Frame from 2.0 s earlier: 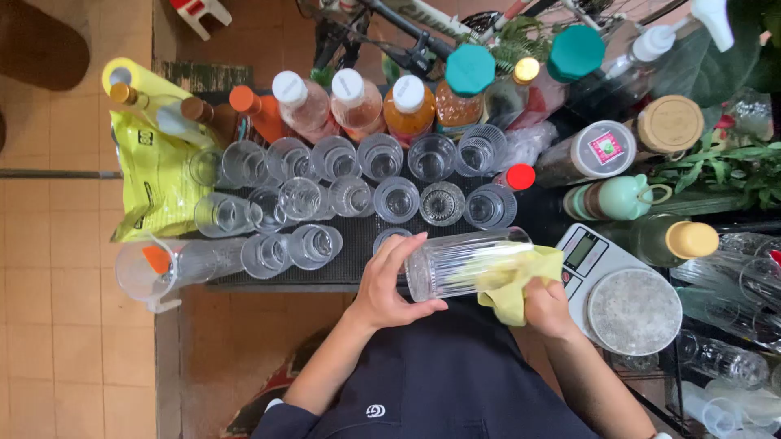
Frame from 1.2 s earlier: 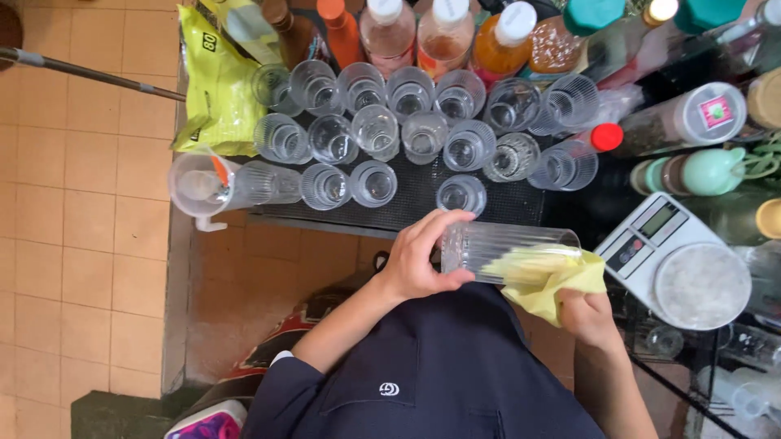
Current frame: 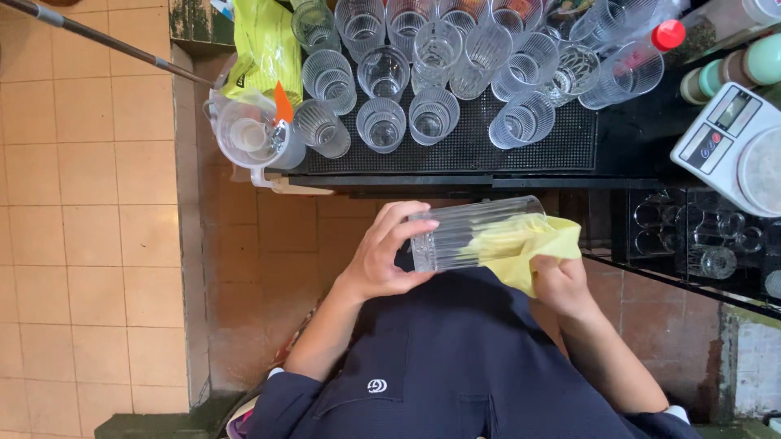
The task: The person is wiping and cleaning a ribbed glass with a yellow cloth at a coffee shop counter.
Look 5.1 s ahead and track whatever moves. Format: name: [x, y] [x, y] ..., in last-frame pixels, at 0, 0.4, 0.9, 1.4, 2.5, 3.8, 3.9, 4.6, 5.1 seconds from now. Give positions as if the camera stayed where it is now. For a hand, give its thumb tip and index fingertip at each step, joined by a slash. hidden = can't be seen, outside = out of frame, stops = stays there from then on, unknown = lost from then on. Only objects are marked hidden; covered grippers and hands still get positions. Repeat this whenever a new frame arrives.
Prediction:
tall ribbed glass: [476, 234] [461, 241] [464, 246] [440, 238] [429, 255] [464, 246] [467, 237] [535, 173] [601, 119]
yellow cloth: [527, 248] [511, 272] [516, 264] [497, 264] [460, 283] [553, 264] [561, 234] [623, 203] [676, 77]
left hand: [438, 270]/[431, 219] [399, 256]/[413, 200] [425, 287]/[403, 229] [400, 243]/[406, 202] [376, 264]/[406, 212] [448, 280]/[421, 208] [455, 278]/[427, 206] [520, 169]/[500, 149] [587, 164]/[593, 106]
right hand: [536, 254]/[518, 229] [520, 272]/[508, 238] [512, 277]/[502, 246] [464, 282]/[458, 251] [451, 302]/[449, 288] [523, 194]/[521, 169] [514, 181]/[528, 157] [606, 164]/[627, 125] [679, 42]/[607, 46]

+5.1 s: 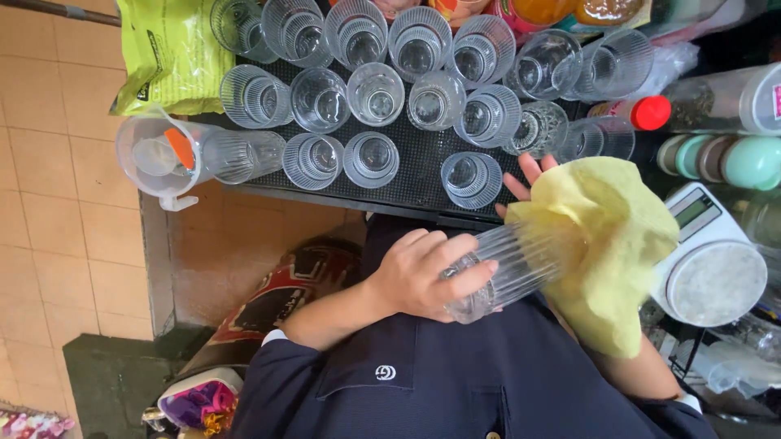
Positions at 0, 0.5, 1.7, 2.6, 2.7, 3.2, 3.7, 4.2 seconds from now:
tall ribbed glass: [503, 268] [493, 221] [528, 178] [525, 185] stops
yellow cloth: [598, 244] [576, 266] [535, 215] [501, 183] [503, 184] [592, 196] [576, 215] [389, 260]
short stepped ribbed glass: [371, 160] [371, 160] [371, 160] [371, 160] [371, 160] [366, 150] [395, 199] [364, 266]
left hand: [483, 301]/[490, 265] [474, 238]/[458, 189] [397, 185]/[391, 167] [395, 186]/[390, 170] [389, 182]/[384, 168] [386, 175]/[383, 164] [395, 229]/[404, 224] [366, 316]/[369, 313]
right hand: [609, 213]/[549, 156] [556, 192]/[573, 160] [527, 207]/[542, 180] [503, 206]/[501, 166] [500, 206]/[498, 168] [610, 210]/[605, 169] [551, 244]/[549, 203] [391, 323]/[397, 308]

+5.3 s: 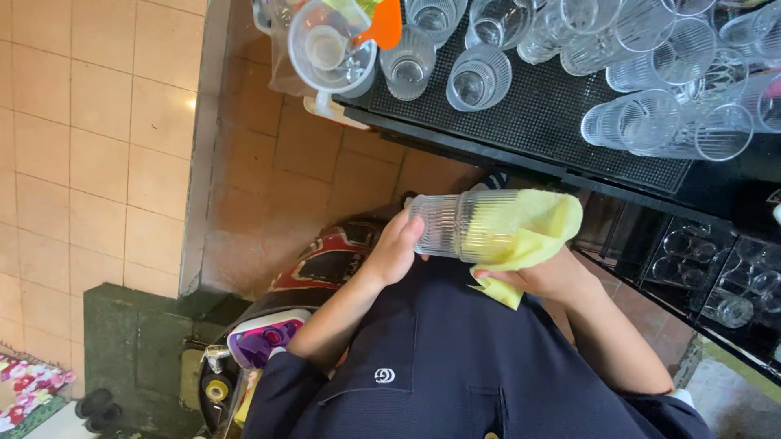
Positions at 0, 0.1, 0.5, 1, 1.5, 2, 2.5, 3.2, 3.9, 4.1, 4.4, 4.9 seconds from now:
yellow cloth: [525, 232] [530, 236] [568, 269] [601, 226] [532, 243] [503, 231] [499, 253] [534, 226] [610, 158] [649, 149] [659, 169] [641, 136]
short stepped ribbed glass: [464, 226] [464, 230] [461, 253] [462, 237] [451, 225] [469, 229] [477, 245] [507, 208] [602, 133] [643, 125] [652, 132] [644, 113]
left hand: [419, 216]/[442, 209] [419, 229]/[445, 211] [400, 256]/[437, 221] [400, 233]/[442, 216] [393, 225]/[429, 201] [421, 243]/[441, 210] [446, 287]/[443, 212] [462, 197]/[483, 173] [587, 149]/[565, 84] [619, 161]/[610, 84] [673, 154]/[636, 71] [631, 148]/[631, 79]
right hand: [478, 274]/[478, 247] [482, 283]/[481, 251] [487, 308]/[489, 260] [543, 267]/[573, 231] [514, 318]/[509, 265] [493, 268]/[516, 228] [506, 286]/[492, 271] [526, 274]/[540, 250] [613, 192]/[610, 184] [679, 166]/[650, 171] [678, 178]/[667, 152] [679, 149]/[643, 147]

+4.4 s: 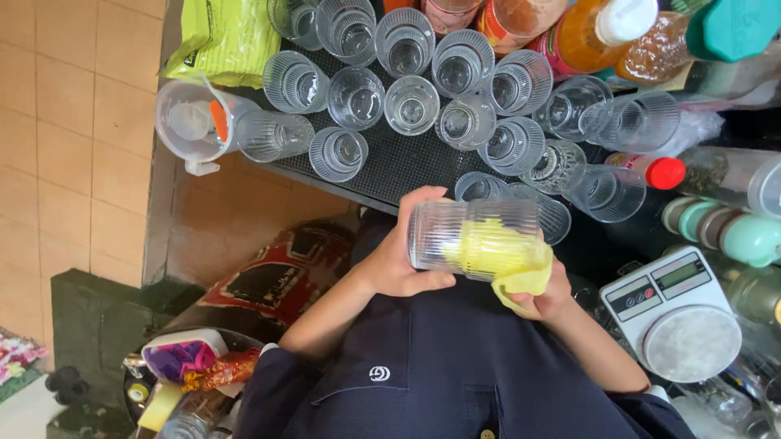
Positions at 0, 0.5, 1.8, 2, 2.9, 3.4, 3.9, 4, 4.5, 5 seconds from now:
yellow cloth: [503, 256] [454, 245] [359, 163] [383, 188] [444, 284] [463, 204] [438, 176] [435, 177] [449, 181] [461, 214]
short stepped ribbed glass: [473, 237] [439, 235] [308, 233] [337, 262] [298, 278] [310, 270] [311, 257] [309, 254] [312, 247] [311, 254]
left hand: [453, 282]/[439, 192] [415, 273]/[414, 211] [313, 274]/[304, 203] [303, 309]/[312, 258] [264, 314]/[316, 200] [300, 314]/[338, 215] [303, 298]/[337, 212] [300, 295]/[337, 207] [301, 284]/[345, 201] [294, 291]/[347, 201]
right hand: [514, 270]/[516, 239] [479, 267]/[456, 255] [362, 208]/[350, 170] [392, 201]/[372, 205] [394, 265]/[416, 262] [457, 235]/[471, 203] [406, 205]/[402, 188] [411, 203]/[409, 186] [438, 217]/[451, 182] [394, 250]/[417, 210]

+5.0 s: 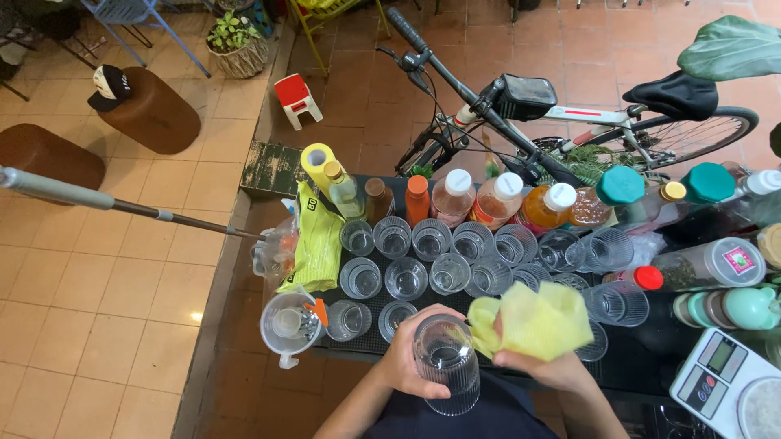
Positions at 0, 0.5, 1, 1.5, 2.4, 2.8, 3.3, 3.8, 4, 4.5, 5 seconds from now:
yellow cloth: [537, 321] [533, 319] [542, 309] [452, 305] [518, 302] [511, 350] [534, 341] [517, 343] [527, 357] [538, 331] [587, 331]
short stepped ribbed glass: [447, 362] [441, 362] [444, 346] [459, 357] [484, 306] [471, 329] [480, 354] [471, 360] [506, 392] [539, 378] [544, 355]
left hand: [444, 392]/[460, 319] [436, 391]/[455, 319] [447, 368]/[448, 298] [441, 308]/[436, 282] [450, 381]/[426, 283] [449, 364]/[447, 297] [474, 399]/[458, 313] [469, 393]/[467, 324] [492, 408]/[495, 339] [541, 410]/[538, 332] [557, 385]/[542, 313]
right hand: [495, 367]/[502, 329] [530, 350]/[531, 313] [559, 292]/[543, 288] [475, 365]/[452, 349] [534, 304]/[509, 291] [491, 362]/[495, 303] [563, 349]/[509, 311] [535, 334]/[503, 312] [544, 349]/[511, 317] [564, 357]/[550, 332] [591, 350]/[564, 333]

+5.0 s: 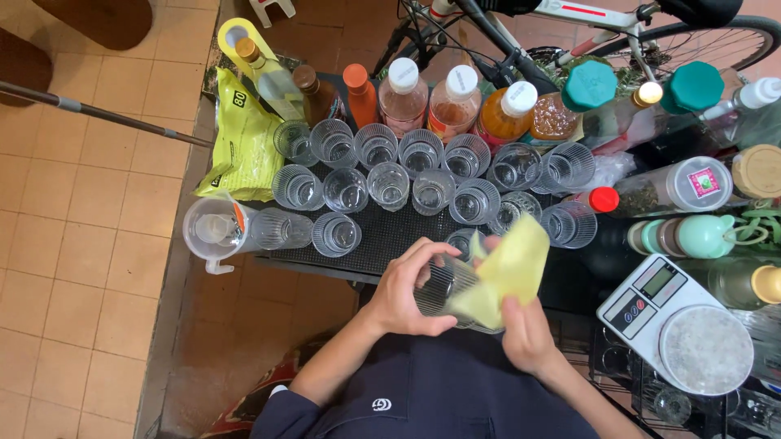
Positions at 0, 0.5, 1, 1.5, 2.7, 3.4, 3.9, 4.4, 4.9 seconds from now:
yellow cloth: [506, 271] [482, 288] [501, 303] [509, 321] [536, 260] [564, 308] [574, 307] [515, 292] [502, 248]
short stepped ribbed glass: [454, 293] [435, 277] [475, 325] [476, 327] [484, 264] [479, 287] [473, 294] [436, 282] [436, 262]
left hand: [452, 324]/[454, 252] [454, 310]/[441, 242] [481, 354]/[494, 287] [481, 354]/[505, 287] [459, 298]/[459, 233] [444, 299]/[447, 243] [427, 300]/[449, 249] [411, 300]/[414, 245] [425, 290]/[411, 234]
right hand: [506, 289]/[485, 271] [481, 336]/[464, 318] [479, 341]/[471, 278] [490, 364]/[464, 317] [562, 261]/[551, 234] [567, 233]/[533, 215] [563, 267]/[589, 263] [490, 295]/[486, 276] [463, 310]/[468, 270]

